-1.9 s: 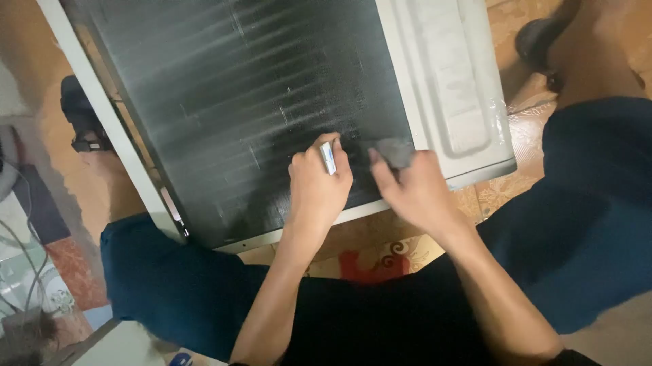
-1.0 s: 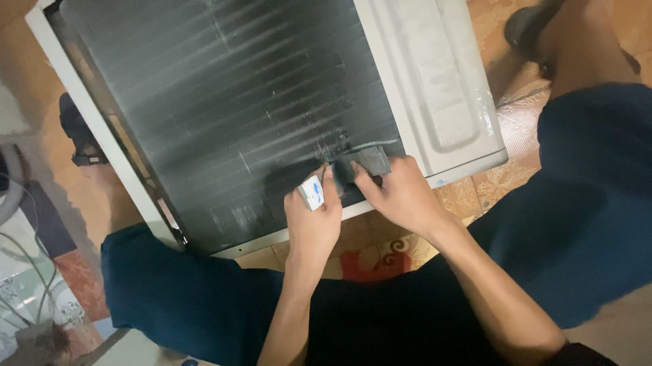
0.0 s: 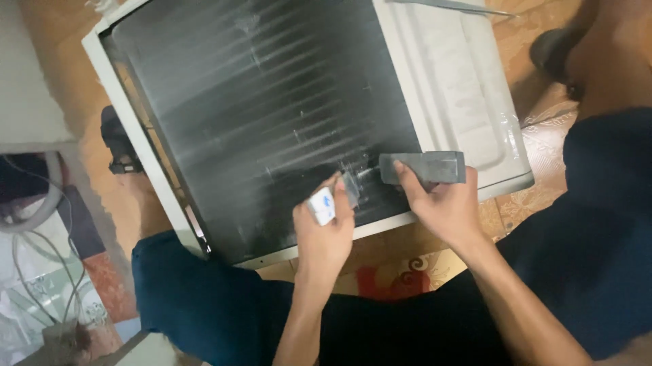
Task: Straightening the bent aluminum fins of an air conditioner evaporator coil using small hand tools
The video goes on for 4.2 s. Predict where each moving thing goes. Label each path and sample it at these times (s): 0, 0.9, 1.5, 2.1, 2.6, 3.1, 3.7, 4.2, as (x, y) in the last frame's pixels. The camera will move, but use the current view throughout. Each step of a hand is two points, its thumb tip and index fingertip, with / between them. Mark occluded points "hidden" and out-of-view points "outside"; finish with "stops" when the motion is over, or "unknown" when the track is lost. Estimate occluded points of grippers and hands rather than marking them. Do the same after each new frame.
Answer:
metal scraper with white and blue label: (331, 198) (332, 184) (336, 177) (337, 173) (337, 185) stops
flat gray metal scraper: (422, 168) (393, 167) (393, 167) (374, 164) (379, 168) (386, 164) (386, 167) (390, 169)
left hand: (339, 189)/(340, 180) (344, 170)/(340, 158) (348, 167)/(346, 160) (348, 162)/(346, 159) (348, 173)/(346, 174) (348, 172)/(339, 169) (349, 173)/(344, 167) (352, 176)/(348, 170)
right hand: (401, 163)/(405, 190) (371, 160)/(390, 198) (370, 159)/(385, 192) (361, 159)/(376, 189) (368, 165)/(390, 195) (372, 159)/(385, 189) (370, 164)/(386, 192) (374, 173)/(377, 187)

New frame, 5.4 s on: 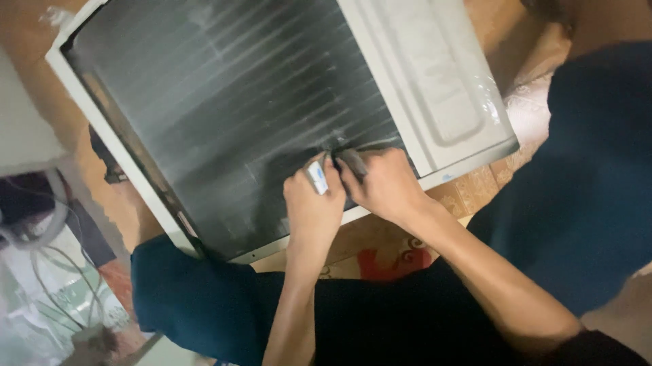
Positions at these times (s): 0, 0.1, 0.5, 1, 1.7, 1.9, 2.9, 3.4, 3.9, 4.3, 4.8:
metal scraper with white and blue label: (319, 174) (322, 174) (326, 170) (323, 184) (323, 184) (324, 184) (320, 191) (316, 183) (318, 173) (319, 169) (321, 164)
flat gray metal scraper: (352, 162) (360, 165) (363, 167) (401, 143) (368, 160) (356, 173) (400, 147) (387, 149) (371, 146) (351, 149) (353, 142)
left hand: (329, 162)/(333, 159) (328, 162)/(332, 159) (332, 160)/(330, 156) (330, 172)/(332, 166) (335, 172)/(333, 164) (335, 168)/(333, 163) (329, 178)/(326, 168) (326, 169)/(322, 157) (328, 159)/(323, 149) stops
right hand: (339, 160)/(365, 184) (346, 160)/(371, 185) (342, 165)/(365, 188) (381, 139)/(398, 172) (349, 157)/(375, 186) (347, 177)/(341, 169) (381, 147)/(388, 175) (368, 148)/(372, 175) (344, 141)/(355, 166) (328, 145)/(349, 168) (336, 140)/(359, 168)

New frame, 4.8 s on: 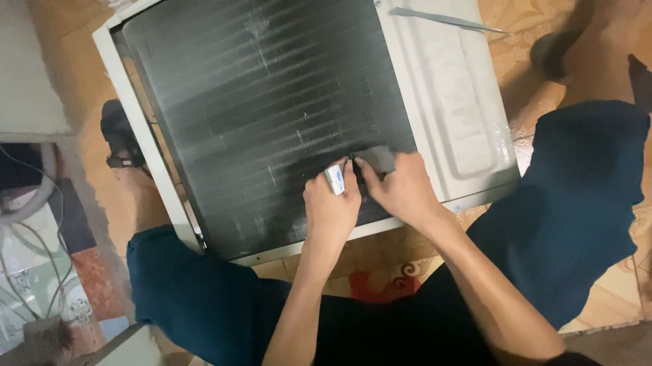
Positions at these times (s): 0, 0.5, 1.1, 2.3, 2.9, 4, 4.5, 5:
metal scraper with white and blue label: (337, 176) (335, 177) (335, 180) (335, 181) (337, 181) (335, 180) (338, 178) (340, 193)
flat gray metal scraper: (375, 159) (382, 161) (389, 161) (387, 163) (387, 168) (389, 170) (408, 151) (386, 167)
left hand: (348, 167)/(340, 164) (348, 168)/(342, 164) (350, 168)/(345, 163) (349, 170)/(345, 163) (350, 170)/(347, 165) (357, 169)/(347, 165) (357, 167)/(351, 167) (353, 182)/(356, 178)
right hand: (359, 154)/(377, 183) (366, 154)/(379, 182) (372, 157)/(386, 187) (373, 157)/(387, 189) (371, 161)/(388, 195) (373, 172)/(376, 188) (396, 151)/(393, 160) (377, 161)/(392, 184)

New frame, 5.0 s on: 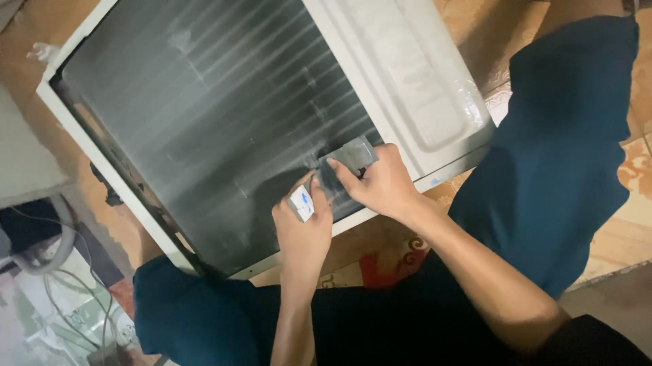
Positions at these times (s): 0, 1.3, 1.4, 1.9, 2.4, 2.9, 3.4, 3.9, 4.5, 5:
metal scraper with white and blue label: (305, 197) (279, 216) (288, 213) (309, 211) (313, 213) (316, 212) (321, 209) stops
flat gray metal scraper: (346, 161) (378, 149) (377, 152) (374, 164) (367, 184) (366, 186) (365, 187) (367, 184) stops
left hand: (314, 185)/(320, 177) (287, 201)/(288, 182) (298, 199)/(296, 181) (318, 195)/(315, 180) (322, 198)/(317, 182) (324, 198)/(323, 183) (329, 195)/(326, 184) stops
right hand: (336, 156)/(357, 177) (357, 155)/(360, 151) (359, 158)/(356, 153) (357, 173)/(357, 165) (342, 185)/(357, 205) (343, 182)/(363, 204) (343, 182)/(376, 211) (345, 179)/(378, 209) (343, 180)/(376, 207) (343, 182)/(362, 211)

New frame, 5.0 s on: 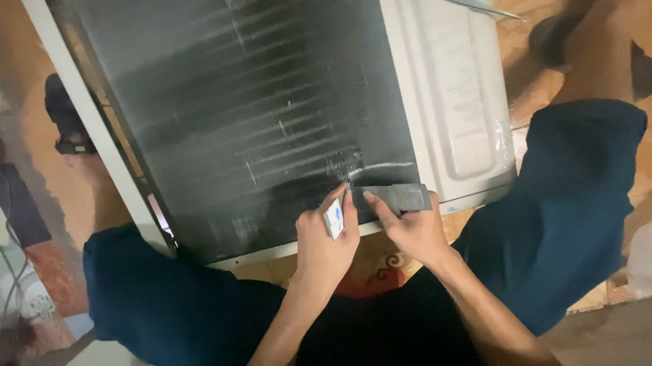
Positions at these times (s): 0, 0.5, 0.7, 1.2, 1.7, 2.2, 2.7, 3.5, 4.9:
metal scraper with white and blue label: (336, 212) (336, 209) (336, 212) (334, 205) (332, 205) (331, 194) (329, 196) (328, 193) (325, 206)
flat gray metal scraper: (393, 197) (415, 186) (411, 186) (398, 191) (394, 192) (395, 184) (390, 178) (389, 176) (405, 172)
left hand: (352, 201)/(347, 189) (350, 200)/(346, 185) (351, 199)/(349, 182) (350, 194)/(342, 180) (348, 193)/(342, 180) (343, 182)/(339, 168) (344, 182)/(338, 168) (344, 181)/(339, 168) (339, 197)/(341, 187)
right hand: (371, 192)/(386, 226) (393, 181)/(404, 218) (388, 185)/(394, 182) (375, 181)/(395, 216) (370, 181)/(394, 218) (371, 172)/(385, 207) (370, 171)/(386, 199) (369, 172)/(388, 205) (386, 162)/(389, 194)

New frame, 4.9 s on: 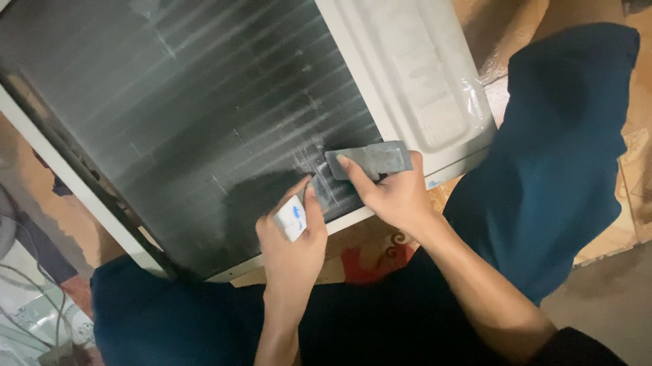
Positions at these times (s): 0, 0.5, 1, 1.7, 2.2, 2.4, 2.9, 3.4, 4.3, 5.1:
metal scraper with white and blue label: (298, 209) (295, 203) (299, 195) (296, 197) stops
flat gray metal scraper: (369, 160) (359, 162) (344, 163) (347, 169) (351, 165) (356, 163) (357, 155) (344, 157) (350, 166) (363, 151)
left hand: (309, 199)/(313, 186) (301, 183)/(299, 166) (308, 179)/(305, 168) (312, 179)/(306, 166) (310, 178)/(307, 168) (306, 178)/(309, 170) (302, 180)/(303, 166) (307, 176)/(307, 166) (309, 176)/(304, 167) (301, 176)/(303, 164)
right hand: (348, 153)/(357, 186) (332, 157)/(330, 173) (324, 157)/(331, 176) (326, 166)/(343, 194) (332, 168)/(337, 188) (342, 173)/(345, 186) (336, 156)/(344, 174) (323, 155)/(322, 161) (331, 169)/(350, 198) (339, 152)/(346, 175)

